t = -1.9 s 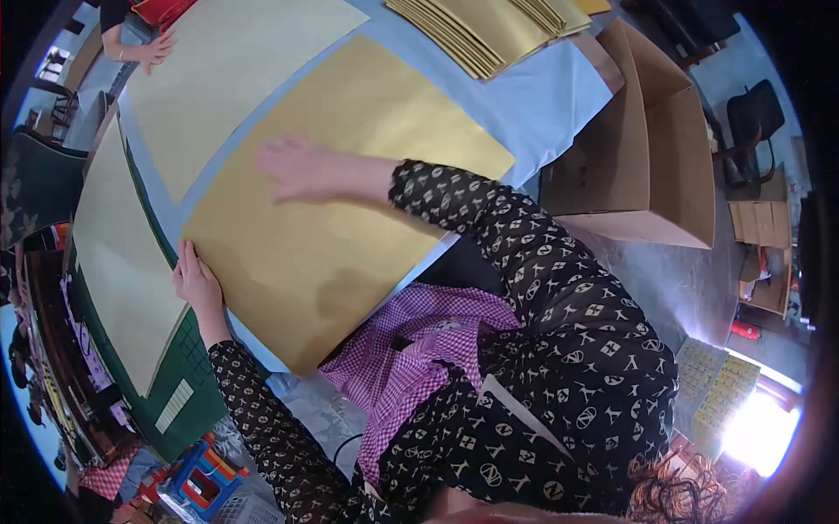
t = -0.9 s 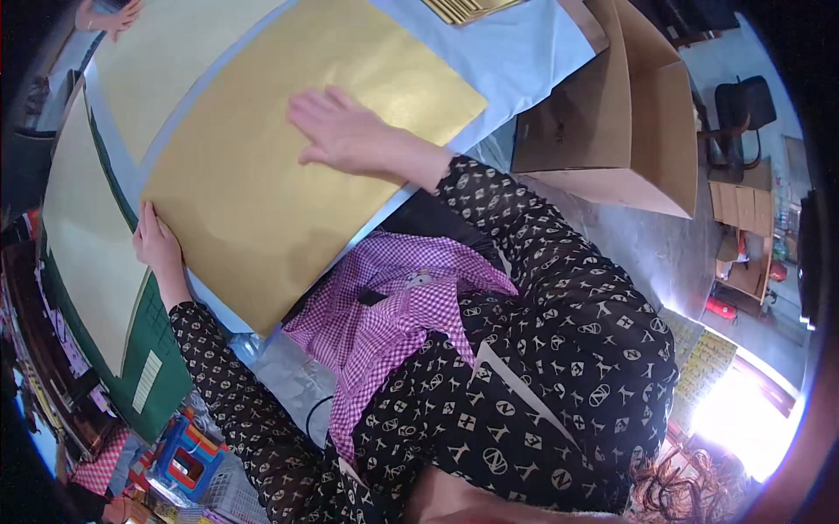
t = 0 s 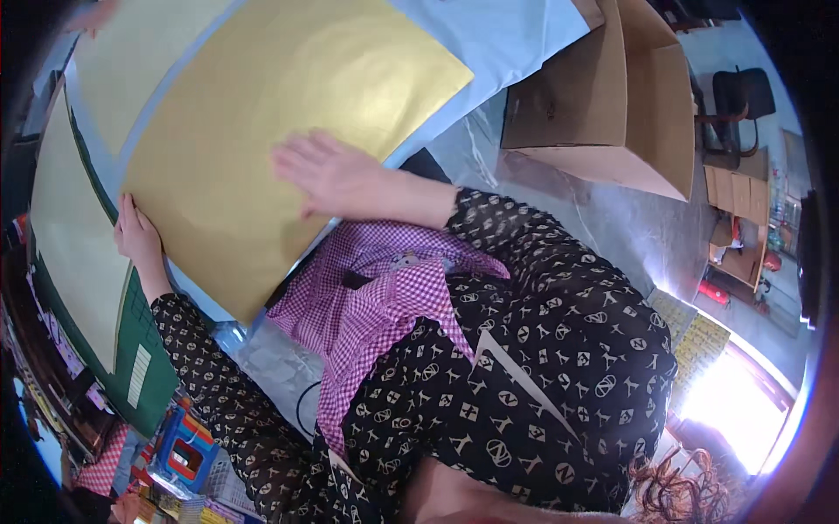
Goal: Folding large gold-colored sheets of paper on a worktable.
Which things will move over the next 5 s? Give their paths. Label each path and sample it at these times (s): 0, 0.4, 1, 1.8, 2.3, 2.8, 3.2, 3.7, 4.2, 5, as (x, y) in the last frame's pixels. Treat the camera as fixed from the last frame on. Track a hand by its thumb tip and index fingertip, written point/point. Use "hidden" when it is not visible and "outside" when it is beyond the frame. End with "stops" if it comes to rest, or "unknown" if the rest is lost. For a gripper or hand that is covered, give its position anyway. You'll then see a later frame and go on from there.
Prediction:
left hand: (135, 208)/(128, 191) (138, 208)/(130, 191) (141, 212)/(132, 193) (140, 211)/(132, 194) (134, 212)/(128, 199) (362, 85)/(321, 60) (286, 161)/(241, 147) (242, 225)/(201, 218) (229, 223)/(190, 218) (224, 225)/(188, 218)
right hand: (307, 212)/(284, 163) (409, 97)/(416, 53) (236, 212)/(203, 189) (288, 1)/outside outside outside outside outside (256, 224)/(224, 196) (323, 150)/(322, 128)

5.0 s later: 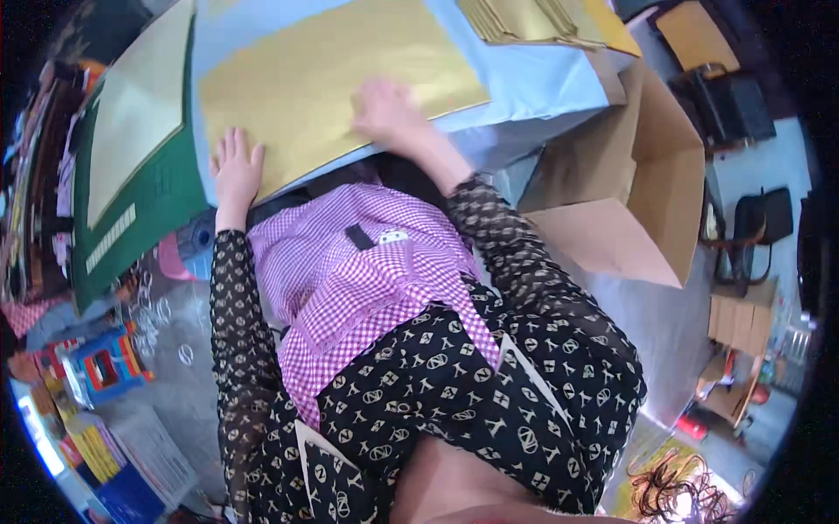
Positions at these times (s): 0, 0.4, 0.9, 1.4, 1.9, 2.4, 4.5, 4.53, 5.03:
left hand: (260, 148)/(238, 128) (255, 149)/(233, 131) (252, 149)/(233, 130) (400, 153)/(388, 119) (336, 185)/(319, 152) (254, 208)/(237, 184) (206, 99)/(200, 92) stops
right hand: (363, 118)/(369, 105) (346, 170)/(342, 131) (423, 126)/(432, 94) (425, 121)/(431, 92) (428, 122)/(435, 93) (426, 120)/(433, 92) (364, 21)/(377, 4) stops

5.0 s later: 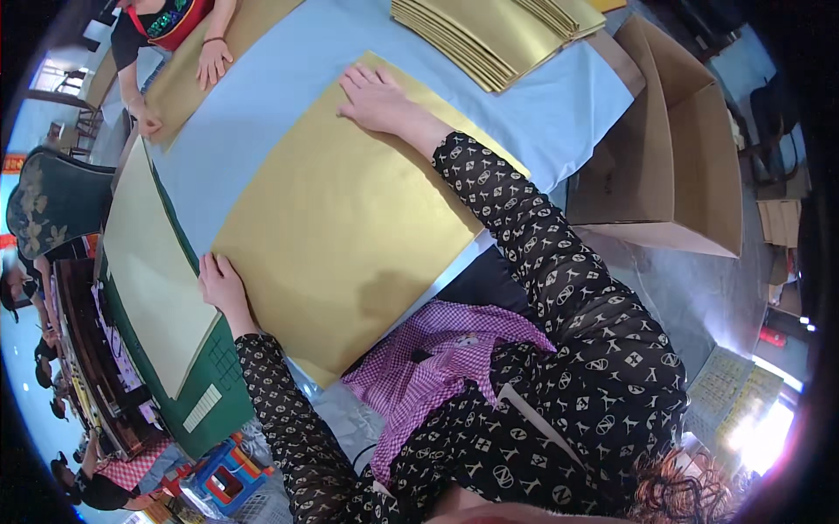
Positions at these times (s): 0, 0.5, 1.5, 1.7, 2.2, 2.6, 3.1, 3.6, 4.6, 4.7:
left hand: (220, 256)/(209, 252) (223, 243)/(208, 235) (318, 153)/(291, 131) (317, 154)/(291, 131) unknown
right hand: (341, 110)/(345, 78) (376, 83)/(380, 58) (396, 95)/(392, 74) (396, 96)/(391, 74) (334, 153)/(327, 120) (340, 112)/(345, 74) (412, 108)/(412, 75) unknown

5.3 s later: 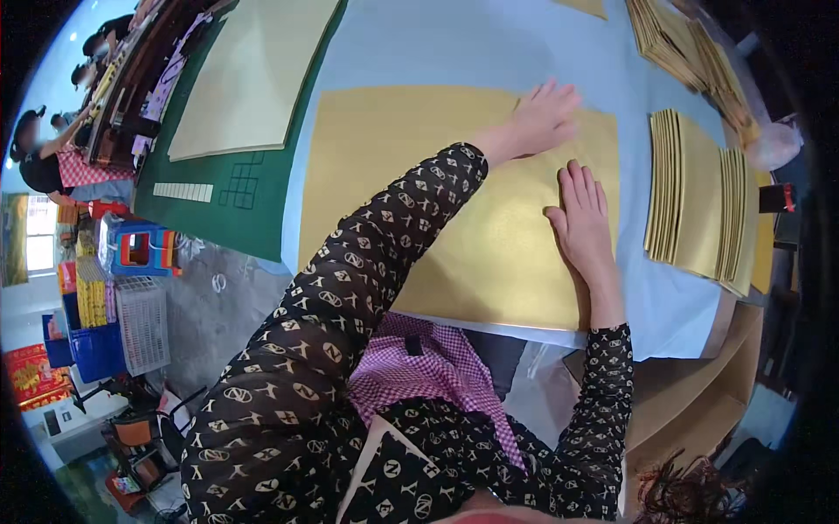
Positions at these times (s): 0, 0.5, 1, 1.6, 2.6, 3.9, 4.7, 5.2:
left hand: (572, 129)/(574, 99) (348, 122)/(337, 93) (380, 157)/(363, 122) (379, 155)/(364, 121) (378, 156)/(364, 123) (376, 154)/(362, 122) (375, 140)/(363, 109) (501, 276)/(511, 235)
right hand: (553, 208)/(567, 171) (559, 203)/(571, 169) (561, 201)/(576, 168) (411, 177)/(423, 137) (389, 214)/(394, 169) (604, 145)/(624, 138) (559, 249)/(586, 215) (564, 231)/(585, 200)

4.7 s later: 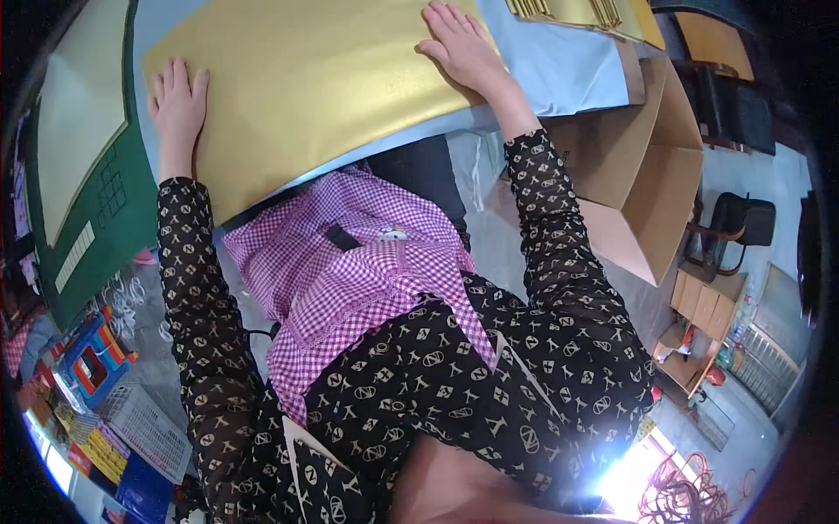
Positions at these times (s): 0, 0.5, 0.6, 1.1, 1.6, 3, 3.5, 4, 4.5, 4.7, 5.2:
large gold paper sheet: (308, 76) (308, 76) (308, 76) (308, 76) (308, 76) (308, 76) (287, 58) (291, 59) (301, 65) (311, 67) (311, 72)
left hand: (201, 73)/(179, 58) (381, 95)/(367, 52) (449, 130)/(430, 82) (338, 174)/(308, 137) (218, 213)/(191, 203) (162, 111)/(157, 113) (159, 79)/(156, 94) (159, 80)/(158, 95) (157, 74)/(155, 89) (151, 70)/(148, 75) (152, 77)/(141, 76)
right hand: (423, 45)/(432, 8) (420, 36)/(425, 3) (419, 33)/(426, 1) (418, 28)/outside (419, 33)/(427, 1) (271, 47)/(264, 14) stops

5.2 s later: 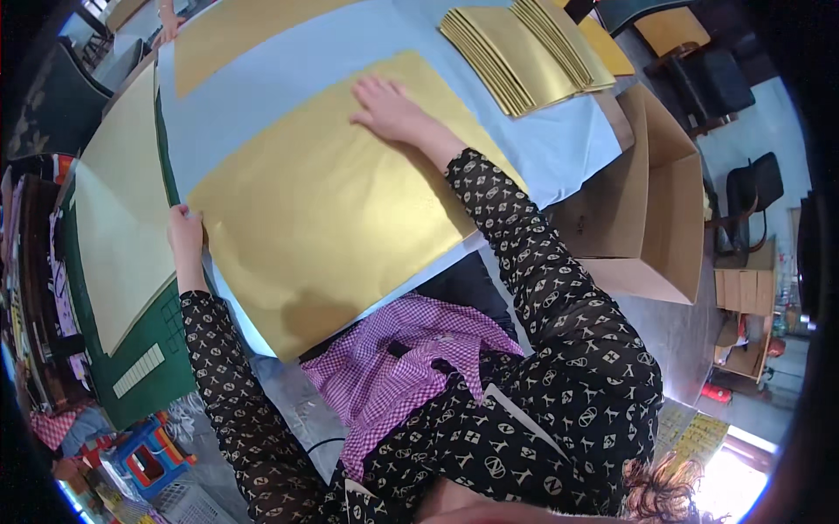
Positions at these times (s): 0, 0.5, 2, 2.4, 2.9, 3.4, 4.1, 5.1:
large gold paper sheet: (347, 203) (340, 203) (333, 200) (339, 202) (336, 201) (329, 198) (354, 188) (334, 165)
left hand: (197, 210)/(185, 208) (193, 215)/(183, 212) (189, 214)/(181, 211) (187, 216)/(182, 216) (189, 212)/(192, 213) (222, 280)/(206, 270) (264, 340)/(275, 342) (308, 334)/(316, 326)
right hand: (352, 118)/(357, 88) (401, 87)/(414, 65) (380, 131)/(384, 94) (407, 111)/(414, 81) (413, 107)/(419, 77) (413, 123)/(414, 83) (525, 173)/(526, 160) (516, 176)/(517, 159)

